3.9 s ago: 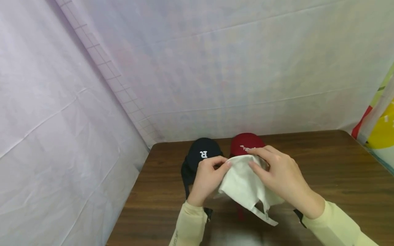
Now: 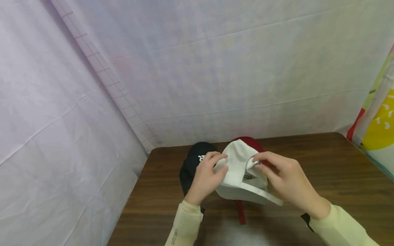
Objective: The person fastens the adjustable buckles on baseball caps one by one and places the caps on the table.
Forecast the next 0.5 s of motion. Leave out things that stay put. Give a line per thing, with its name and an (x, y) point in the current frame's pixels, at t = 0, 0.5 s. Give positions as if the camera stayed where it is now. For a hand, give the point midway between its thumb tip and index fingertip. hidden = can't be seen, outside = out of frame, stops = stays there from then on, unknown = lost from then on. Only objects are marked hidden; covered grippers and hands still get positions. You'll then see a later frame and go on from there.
left hand: (226, 161) (238, 167)
right hand: (253, 165) (254, 156)

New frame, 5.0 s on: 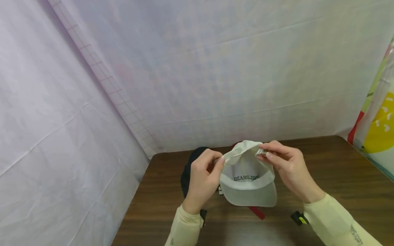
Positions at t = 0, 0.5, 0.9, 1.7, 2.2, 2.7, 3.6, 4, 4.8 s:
left hand: (222, 160) (230, 164) (233, 167) (236, 170) (238, 171) (240, 171) (244, 172) stops
right hand: (261, 151) (259, 152) (259, 158) (255, 164) (255, 164) (256, 163) (253, 163) (250, 165) (250, 164)

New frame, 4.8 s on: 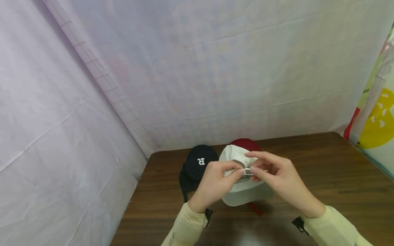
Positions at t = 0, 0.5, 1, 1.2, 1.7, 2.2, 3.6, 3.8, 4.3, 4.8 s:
right hand: (248, 163) (249, 166) (250, 166) (251, 166) (251, 166) (251, 169) (250, 175) stops

